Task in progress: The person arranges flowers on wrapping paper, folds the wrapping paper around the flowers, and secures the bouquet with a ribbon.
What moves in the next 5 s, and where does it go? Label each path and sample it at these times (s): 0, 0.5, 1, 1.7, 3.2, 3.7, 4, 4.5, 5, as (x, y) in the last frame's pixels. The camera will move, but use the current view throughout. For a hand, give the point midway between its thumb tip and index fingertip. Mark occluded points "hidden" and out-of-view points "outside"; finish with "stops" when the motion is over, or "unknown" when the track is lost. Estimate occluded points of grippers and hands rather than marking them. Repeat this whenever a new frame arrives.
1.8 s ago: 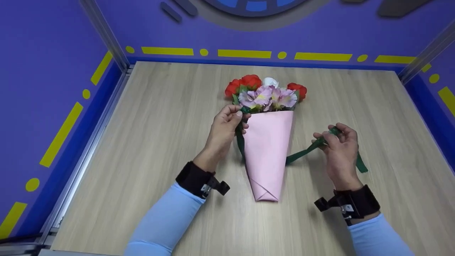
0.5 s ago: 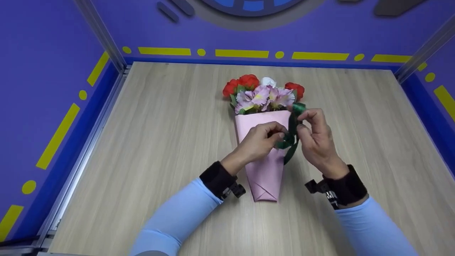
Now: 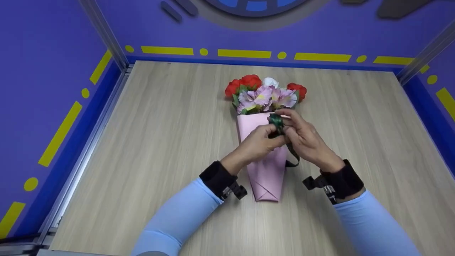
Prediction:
green ribbon: (279, 128) (279, 136) (280, 135) (277, 134) (270, 144) (268, 144) (267, 148) (261, 156) (262, 157)
left hand: (290, 141) (285, 135) (282, 132) (275, 131) (260, 149) (255, 149) (243, 149) (216, 157) (199, 162)
right hand: (283, 122) (287, 121) (283, 129) (284, 139) (283, 148) (283, 149) (290, 152) (305, 162) (317, 164)

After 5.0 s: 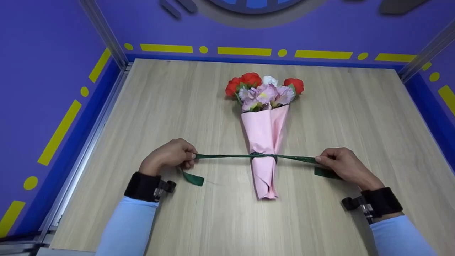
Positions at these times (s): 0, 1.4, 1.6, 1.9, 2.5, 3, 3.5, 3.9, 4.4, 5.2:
left hand: (199, 160) (245, 160) (235, 159) (230, 161) (229, 160) (227, 157) (246, 146) (248, 145) (248, 148) (253, 153)
right hand: (317, 163) (291, 163) (298, 163) (303, 163) (305, 163) (302, 161) (307, 162) (311, 156) (320, 142) (257, 126)

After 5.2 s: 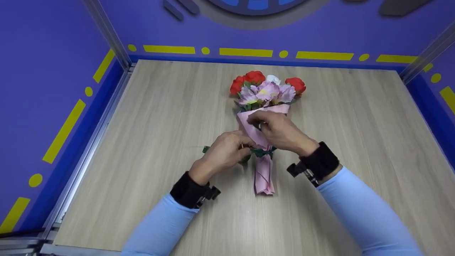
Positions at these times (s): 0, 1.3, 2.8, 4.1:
green ribbon: (262, 152) (256, 146) (254, 146) (262, 150)
left hand: (254, 152) (253, 154) (230, 152) (263, 147)
right hand: (258, 125) (260, 154) (272, 145) (268, 145)

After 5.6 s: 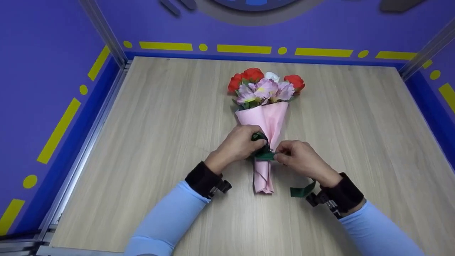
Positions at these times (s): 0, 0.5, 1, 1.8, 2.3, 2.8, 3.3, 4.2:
green ribbon: (264, 153) (266, 151) (266, 153) (268, 144) stops
right hand: (279, 160) (278, 157) (282, 158) (271, 150) (270, 149) (273, 148) (271, 144) (278, 140)

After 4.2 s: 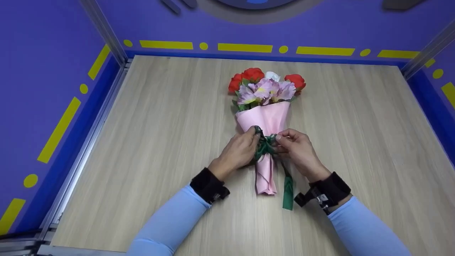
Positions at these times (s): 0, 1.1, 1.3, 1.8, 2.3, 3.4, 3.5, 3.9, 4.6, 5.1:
green ribbon: (266, 145) (266, 146) (265, 146) (266, 147) (265, 147) (271, 153) (271, 153) (269, 147) (266, 148) (264, 148)
left hand: (260, 141) (256, 147) (255, 147) (258, 148) (257, 147) (271, 157) (271, 155) (263, 146) (259, 144) (256, 145)
right hand: (278, 140) (286, 136) (288, 137) (283, 141) (288, 142) (280, 151) (279, 151) (279, 146) (283, 146) (286, 147)

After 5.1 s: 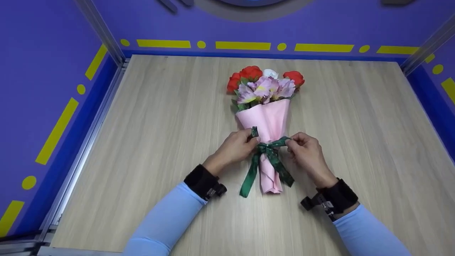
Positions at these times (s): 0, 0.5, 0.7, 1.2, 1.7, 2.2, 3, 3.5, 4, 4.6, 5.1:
left hand: (259, 144) (264, 141) (263, 141) (270, 149) (268, 149) (267, 148) (259, 148) (255, 151) (254, 148) (264, 163) (261, 162)
right hand: (289, 145) (277, 157) (280, 159) (269, 140) (282, 144) (281, 142) (286, 147) (298, 151) (294, 152) (285, 178) (286, 168)

